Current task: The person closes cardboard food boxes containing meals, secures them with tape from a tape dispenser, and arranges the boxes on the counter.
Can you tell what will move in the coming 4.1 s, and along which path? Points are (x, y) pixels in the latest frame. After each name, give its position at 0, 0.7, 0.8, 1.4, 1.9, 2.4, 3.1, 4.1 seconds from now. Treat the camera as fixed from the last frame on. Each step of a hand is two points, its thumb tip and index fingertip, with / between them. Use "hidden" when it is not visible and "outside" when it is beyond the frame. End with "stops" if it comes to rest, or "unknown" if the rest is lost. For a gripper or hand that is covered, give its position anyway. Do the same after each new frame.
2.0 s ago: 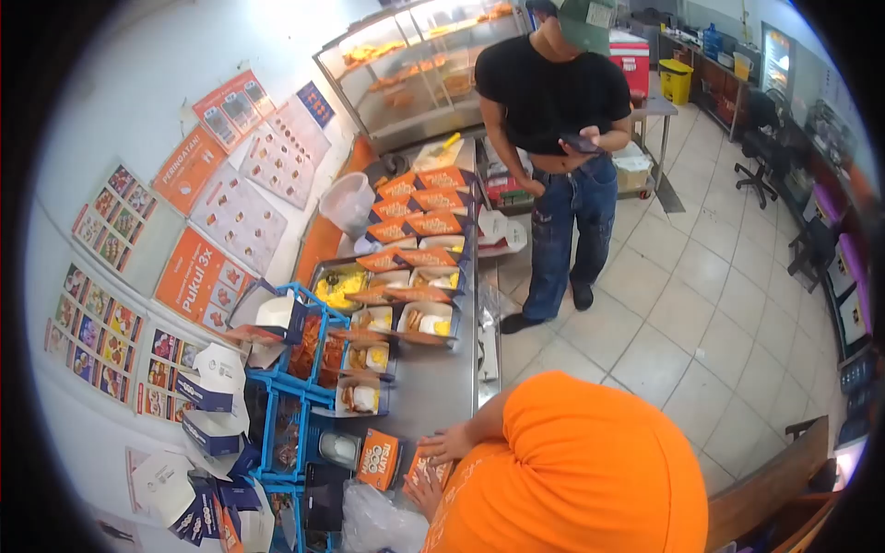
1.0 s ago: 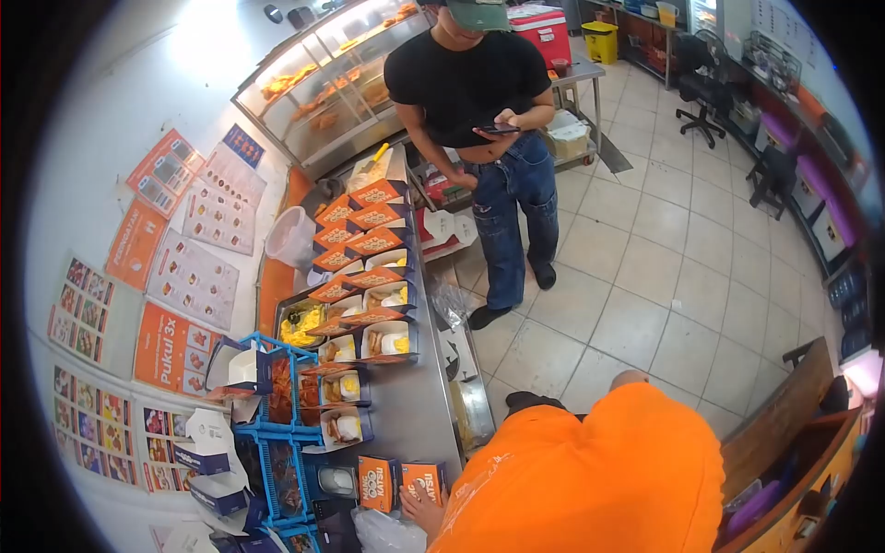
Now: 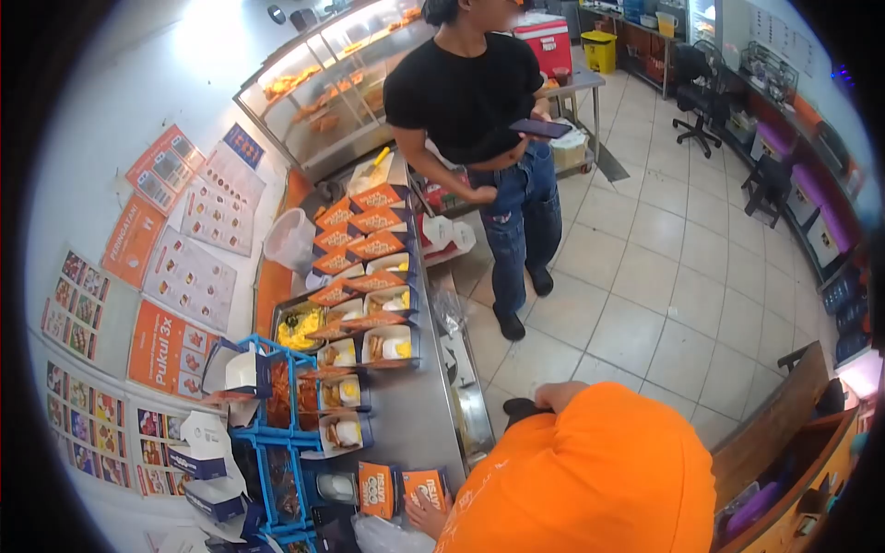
orange Mang Katsu meal box: (343, 433) (343, 433) (343, 433) (363, 437) (405, 433) (407, 443) (419, 433) (424, 437)
left hand: (449, 494)/(413, 489) (436, 501)/(407, 491) (434, 502)/(404, 491) (433, 509)/(402, 498) (431, 504)/(401, 494) (353, 450)/(354, 456) (416, 446)/(409, 455) (421, 449)/(402, 456)
right hand: (536, 405)/(538, 403) (437, 405)/(430, 402) (410, 419)/(402, 416) (394, 442)/(393, 441) (417, 468)/(418, 464) (376, 433)/(381, 430) (410, 409)/(402, 402) (427, 418)/(405, 407)

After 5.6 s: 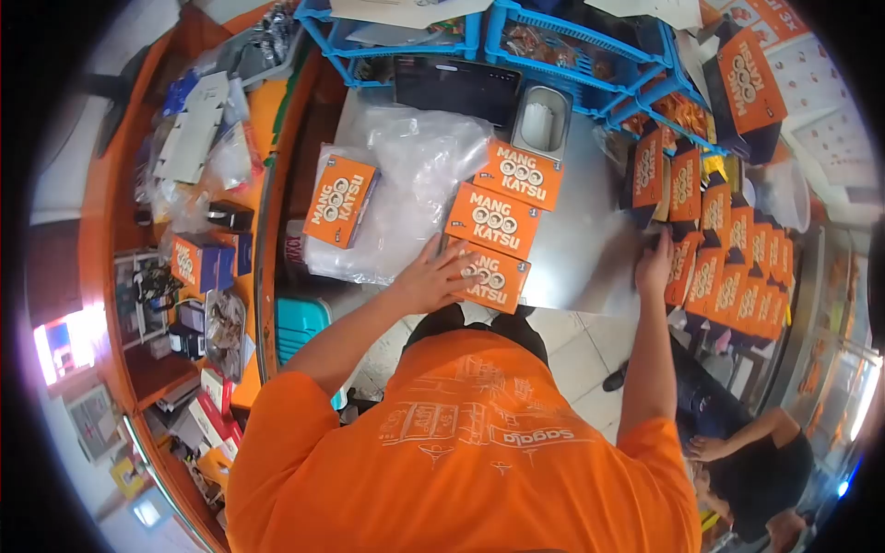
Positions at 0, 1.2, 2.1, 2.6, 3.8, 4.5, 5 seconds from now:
orange Mang Katsu meal box: (647, 173) (622, 186) (585, 246) (561, 242) (562, 253) (564, 271) (585, 262)
left hand: (458, 300)/(478, 278) (652, 151)/(649, 132) (587, 255)/(587, 219) (564, 243)/(549, 203) (571, 261)/(577, 228) (562, 290)/(593, 286) (574, 290)/(594, 262)
right hand: (647, 249)/(663, 228) (686, 171)/(690, 161) (613, 252)/(633, 237) (615, 257)/(625, 247) (600, 284)/(629, 260) (595, 306)/(599, 278) (627, 307)/(631, 272)

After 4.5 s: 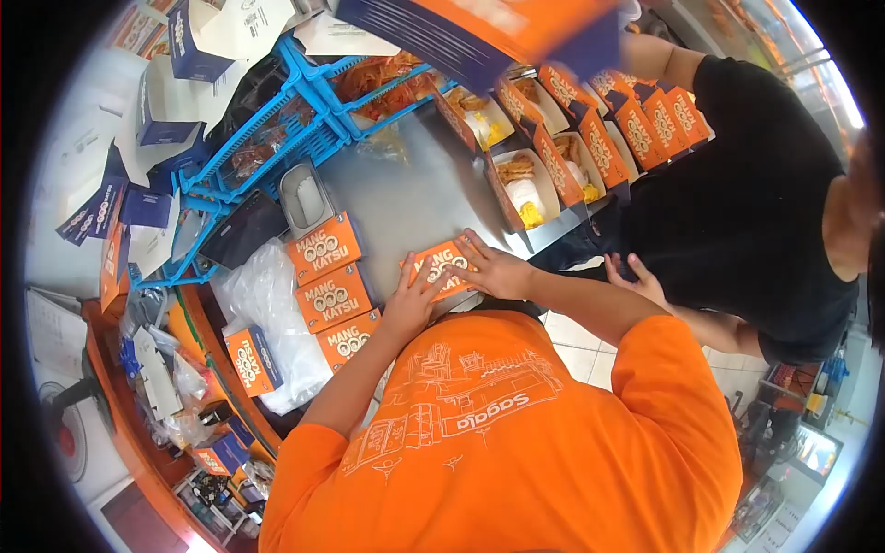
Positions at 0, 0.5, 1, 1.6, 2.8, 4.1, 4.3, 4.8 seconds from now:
orange Mang Katsu meal box: (442, 270) (443, 256) (418, 225) hidden (388, 248) (404, 230) (407, 228) (392, 190)
left hand: (430, 298)/(449, 273) (443, 288)/(439, 252) (422, 252)/(417, 215) unknown
right hand: (471, 285)/(448, 263) (437, 293)/(419, 260) (663, 96)/(660, 95) (654, 114)/(657, 108) (692, 123)/(676, 115) (658, 145)/(649, 142) (664, 127)/(650, 117) (542, 211)/(551, 212)

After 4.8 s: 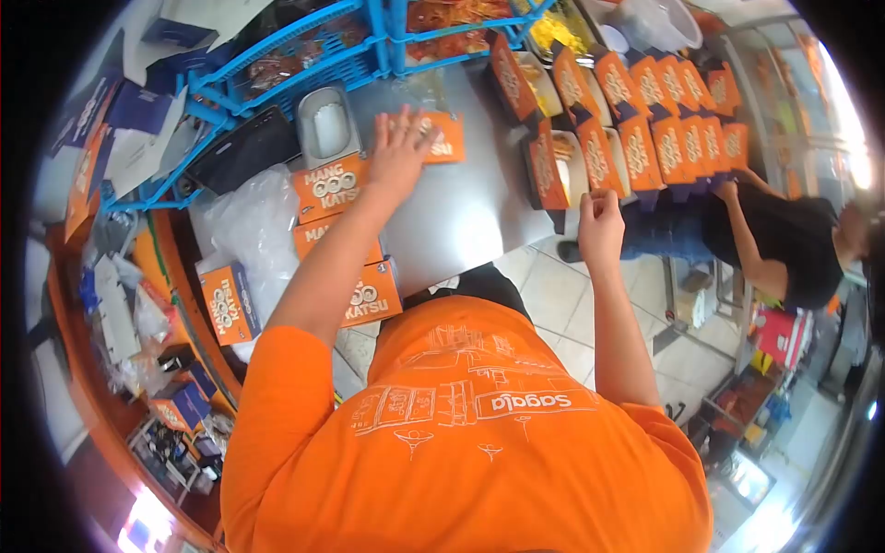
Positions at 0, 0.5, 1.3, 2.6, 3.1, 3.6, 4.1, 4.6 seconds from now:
orange Mang Katsu meal box: (427, 138) (418, 112) stops
orange Mang Katsu meal box: (556, 166) (548, 169) (465, 200) (500, 221) (497, 219) (494, 216) (491, 214) (473, 202)
left hand: (427, 170)/(444, 132) (547, 161)/(533, 145) (451, 213)/(430, 186) (477, 217)/(469, 211) (512, 208)/(502, 212) (478, 211)/(470, 214) (451, 213)/(440, 208) (450, 201)/(419, 195)
right hand: (582, 201)/(588, 203) (535, 220)/(534, 216) (498, 196)/(503, 174) (525, 205)/(514, 190) (551, 212)/(538, 196) (550, 219)/(539, 202) (520, 207)/(521, 183) (495, 179)/(506, 169)

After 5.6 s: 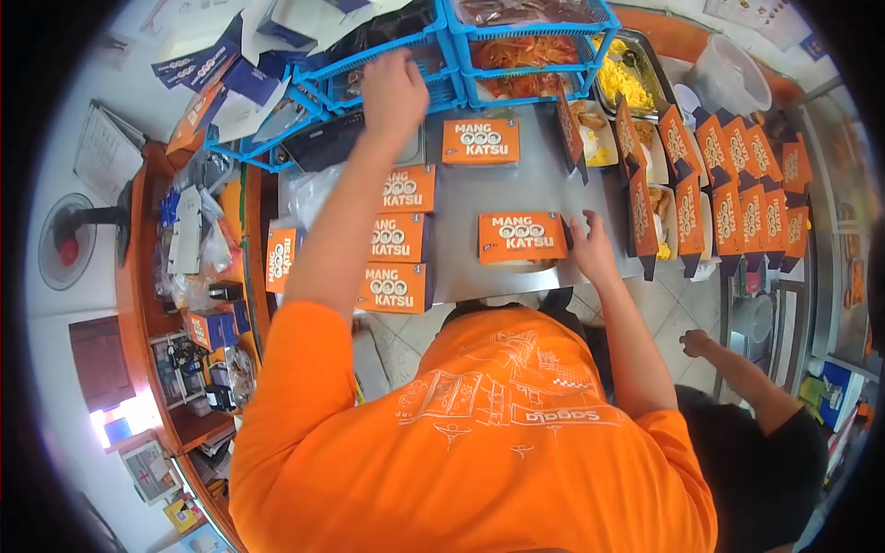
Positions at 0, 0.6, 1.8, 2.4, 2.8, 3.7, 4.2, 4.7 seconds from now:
left hand: (417, 70)/(408, 58) (405, 28)/(392, 20) (799, 164)/(801, 160) (735, 104)/(732, 97) (487, 243)/(485, 228) (501, 258)/(468, 243) (512, 268)/(509, 236) (510, 272)/(520, 241)
right hand: (573, 221)/(586, 213) (605, 267)/(602, 262) (814, 261)/(816, 256) (816, 208)/(814, 198) (670, 235)/(656, 211) (540, 221)/(548, 204) (543, 227)/(551, 207) (539, 262)/(522, 233)

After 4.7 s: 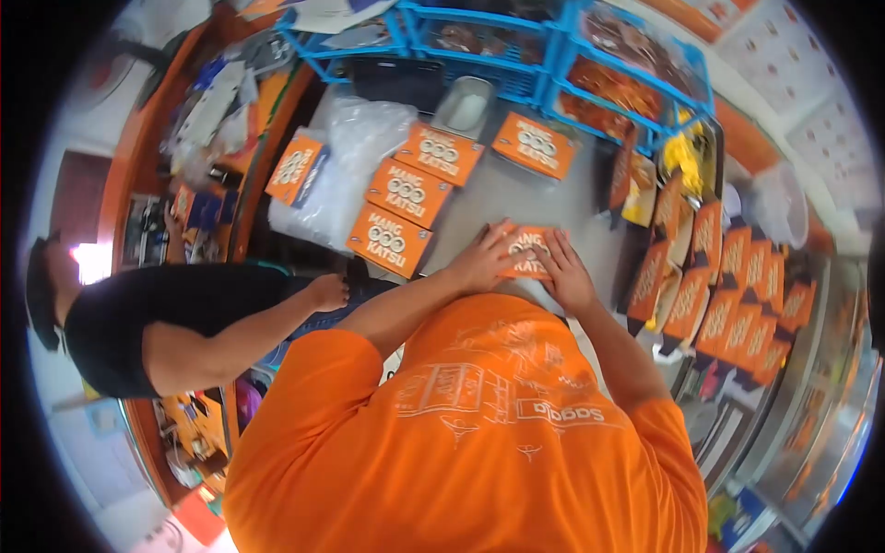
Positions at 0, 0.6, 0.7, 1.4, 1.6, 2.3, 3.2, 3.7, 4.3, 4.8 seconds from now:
orange Mang Katsu meal box: (527, 252) (532, 253) (531, 253) (523, 187) stops
orange Mang Katsu meal box: (650, 288) (650, 288) (650, 288) (650, 288) (621, 289) (561, 276) (521, 245) (517, 249) (522, 253) (515, 258)
left hand: (507, 277)/(530, 253) (509, 283)/(534, 255) (506, 281)/(531, 251) (613, 272)/(608, 274) (638, 260)/(637, 265) (555, 277)/(558, 238) (500, 236)/(481, 221) (499, 237)/(480, 228) (497, 274)/(525, 257) (488, 277)/(519, 266)
right hand: (538, 280)/(536, 247) (543, 281)/(538, 250) (539, 280)/(535, 248) (645, 334)/(644, 330) (616, 335)/(618, 326) (601, 256)/(596, 239) (549, 245)/(560, 231) (543, 256)/(560, 250) (529, 282)/(531, 247) (529, 289)/(525, 258)

